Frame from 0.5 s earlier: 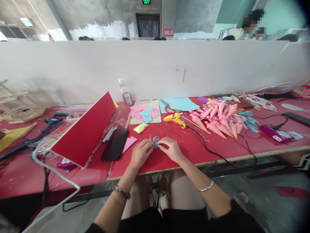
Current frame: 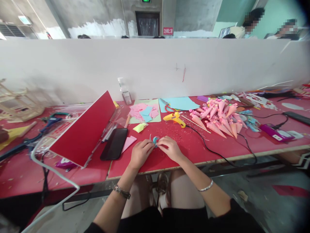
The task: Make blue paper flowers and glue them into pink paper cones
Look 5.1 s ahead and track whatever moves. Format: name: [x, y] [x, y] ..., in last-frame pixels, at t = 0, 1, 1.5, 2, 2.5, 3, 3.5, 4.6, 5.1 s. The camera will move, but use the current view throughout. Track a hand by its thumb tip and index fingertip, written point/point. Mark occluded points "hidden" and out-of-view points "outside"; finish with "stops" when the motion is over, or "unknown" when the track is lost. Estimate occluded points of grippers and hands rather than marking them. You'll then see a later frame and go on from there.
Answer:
blue paper flower: [155, 140] [156, 141] [156, 142] [157, 144] [157, 144] [157, 143] [157, 143] [156, 141] [157, 147]
right hand: [158, 146]/[156, 146] [158, 146]/[156, 147] [158, 146]/[157, 147] [158, 147]/[156, 138] [159, 147]/[156, 139] [161, 147]/[157, 139] [164, 145]/[157, 139] [161, 145]/[159, 137] [161, 151]/[155, 136]

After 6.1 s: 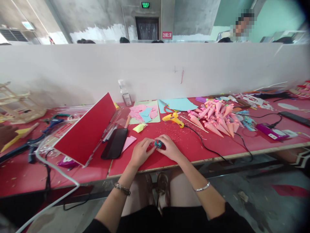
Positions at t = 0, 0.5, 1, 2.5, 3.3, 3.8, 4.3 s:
left hand: [154, 147]/[155, 142] [155, 149]/[156, 147] [153, 147]/[155, 145] [161, 142]/[160, 142] [161, 138]/[159, 140] [133, 142]/[126, 140] [132, 143]/[127, 143]

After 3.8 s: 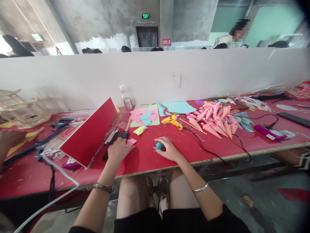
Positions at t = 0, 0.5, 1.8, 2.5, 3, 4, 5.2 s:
pink paper cone: [132, 142] [132, 142] [153, 134] [153, 128] [154, 129] [147, 131] [147, 131]
yellow hot glue gun: [172, 120] [172, 120] [172, 120] [172, 120] [172, 120] [172, 120] [162, 123]
left hand: [134, 144]/[127, 142] [132, 145]/[128, 145] [153, 141]/[156, 136] [153, 131]/[153, 132] [154, 134]/[156, 133] [148, 131]/[150, 130] [148, 129]/[150, 129]
right hand: [157, 150]/[154, 140] [158, 150]/[155, 141] [151, 140]/[150, 133] [151, 131]/[149, 126] [152, 132]/[152, 130] [177, 125]/[174, 124] [163, 130]/[166, 121]

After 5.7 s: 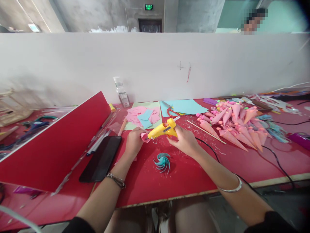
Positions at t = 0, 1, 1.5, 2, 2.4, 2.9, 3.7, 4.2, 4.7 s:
pink paper cone: [145, 137] [146, 135] [147, 135] [147, 135] [147, 134] [148, 133] [149, 132] stops
yellow hot glue gun: [164, 129] [164, 128] [167, 126] [166, 127] [166, 126] [167, 124] [168, 123] [172, 121] [170, 122]
left hand: [146, 135]/[149, 136] [144, 136]/[146, 134] [145, 136]/[146, 137] [144, 136]/[145, 138] [144, 136]/[143, 138] [146, 136]/[144, 138] [147, 134]/[147, 135] [147, 133]/[146, 132] [145, 133]/[144, 131]
right hand: [169, 137]/[171, 129] [175, 133]/[171, 127] [171, 133]/[173, 125] [172, 135]/[173, 126] [175, 133]/[173, 126] [177, 131]/[174, 124] [170, 133]/[176, 124] [175, 129]/[180, 122] [177, 130]/[177, 124]

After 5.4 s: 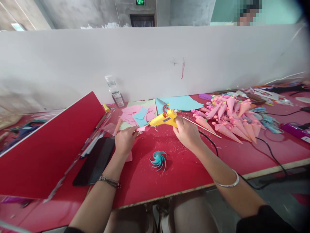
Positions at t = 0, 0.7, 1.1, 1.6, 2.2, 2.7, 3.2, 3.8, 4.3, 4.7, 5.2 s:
blue paper flower: [158, 160] [158, 160] [158, 160] [158, 160] [158, 160] [158, 160] [158, 160] [156, 160] [150, 141] [147, 139] [148, 139]
pink paper cone: [142, 129] [142, 132] [141, 133] [149, 146] [149, 149] [150, 145] [149, 141] [147, 142] hidden hidden hidden
yellow hot glue gun: [165, 119] [172, 114] [177, 118] [179, 120] [179, 120] [179, 120] [179, 122] stops
right hand: [176, 125]/[173, 119] [174, 123]/[179, 115] [181, 127]/[183, 120] [184, 126]/[185, 121] [184, 125]/[186, 123] [184, 126]/[186, 122] [183, 129]/[187, 124] [155, 158]/[155, 155] [155, 140]/[152, 140] [153, 140]/[148, 139] [152, 142]/[148, 140]

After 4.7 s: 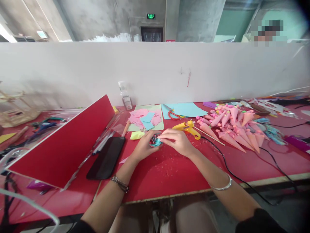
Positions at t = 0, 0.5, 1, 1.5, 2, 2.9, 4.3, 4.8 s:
left hand: [161, 144]/[161, 135] [159, 144]/[161, 139] [160, 144]/[162, 139] [160, 144]/[161, 139] [162, 146]/[160, 141] [162, 147]/[161, 142] [163, 151]/[161, 130] [163, 148]/[161, 140]
right hand: [162, 141]/[157, 140] [161, 142]/[157, 141] [162, 141]/[158, 141] [160, 145]/[157, 138] [156, 149]/[153, 139] [159, 146]/[157, 138] [157, 150]/[157, 145] [159, 147]/[157, 140]

